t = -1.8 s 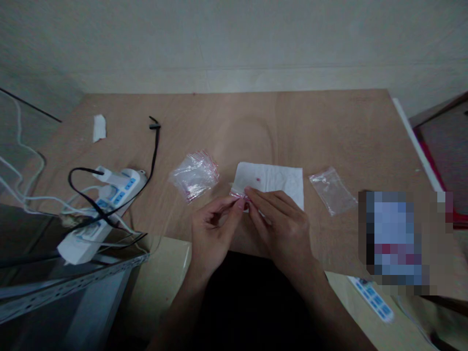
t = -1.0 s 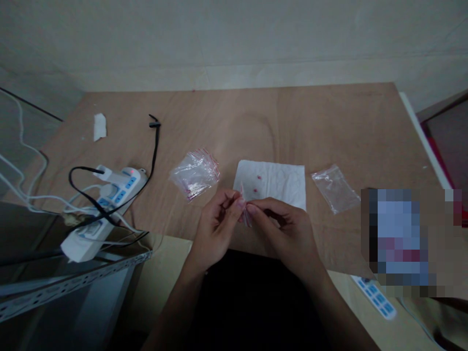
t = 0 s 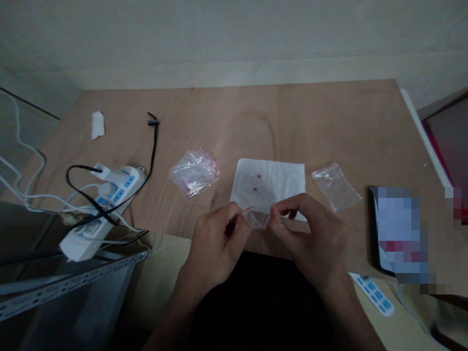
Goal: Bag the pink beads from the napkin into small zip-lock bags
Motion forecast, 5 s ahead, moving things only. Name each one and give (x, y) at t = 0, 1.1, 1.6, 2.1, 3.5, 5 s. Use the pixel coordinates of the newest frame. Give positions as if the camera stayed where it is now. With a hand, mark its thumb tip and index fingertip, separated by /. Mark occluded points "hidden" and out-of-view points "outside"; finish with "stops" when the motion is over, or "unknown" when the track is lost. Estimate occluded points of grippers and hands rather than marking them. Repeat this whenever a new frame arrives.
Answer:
small clear zip-lock bag: (256, 218) (287, 234) (271, 218) (291, 197) (382, 187) (382, 187)
small clear zip-lock bag: hidden hidden hidden hidden (196, 160) (275, 230)
left hand: (243, 215)/(239, 234) (242, 196)/(253, 211) unknown
right hand: (273, 209)/(271, 212) (264, 246)/(264, 209) (275, 209)/(276, 208) (280, 205)/(273, 171) (308, 209)/(306, 199) (284, 227)/(269, 228)

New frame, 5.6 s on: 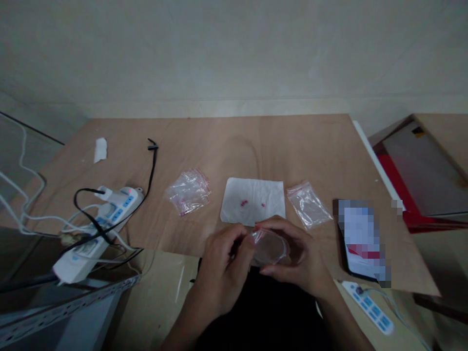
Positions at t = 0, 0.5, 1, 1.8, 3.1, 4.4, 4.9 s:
small clear zip-lock bag: (269, 248) (286, 225) (301, 204) (299, 193) (301, 206) stops
small clear zip-lock bag: hidden hidden hidden (184, 189) (222, 225) (244, 232) (257, 222)
left hand: (248, 231)/(251, 250) (257, 200)/(271, 210) unknown
right hand: (256, 268)/(257, 227) (255, 215)/(256, 229) (280, 209)/(281, 180) (296, 195)/(316, 181) (232, 232)/(219, 236) (243, 250)/(236, 221) unknown

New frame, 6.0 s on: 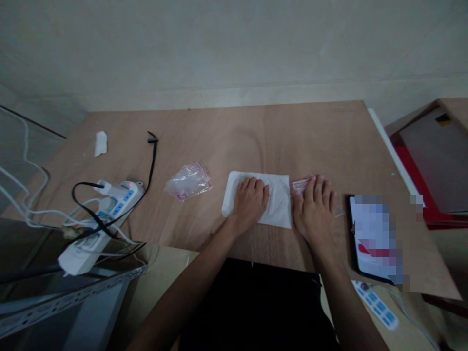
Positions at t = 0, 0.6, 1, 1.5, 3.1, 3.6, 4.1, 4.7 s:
small clear zip-lock bag: (189, 180) (186, 177) (187, 177) (214, 202) (247, 226) hidden hidden (310, 191)
left hand: (267, 186)/(263, 192) (212, 174)/(206, 183) (201, 181)/(201, 185) (225, 211)/(223, 219) (229, 199)/(240, 208) (256, 208)/(256, 215) (260, 199)/(262, 211) (259, 181)/(258, 192)
right hand: (297, 193)/(312, 179) (305, 193)/(326, 175) (309, 195)/(322, 177) (221, 218)/(216, 211) (241, 236)/(235, 217) (239, 218)/(248, 229) (238, 208)/(234, 202) (304, 189)/(325, 176)

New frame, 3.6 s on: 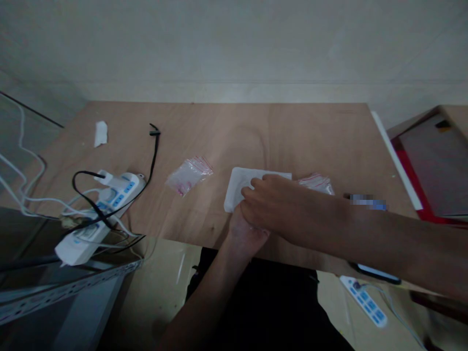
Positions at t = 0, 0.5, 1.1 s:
left hand: (259, 203)/(261, 210) (264, 195)/(266, 207) (263, 178)/(262, 189)
right hand: (243, 212)/(252, 224) (244, 202)/(239, 196) (307, 186)/(328, 175)

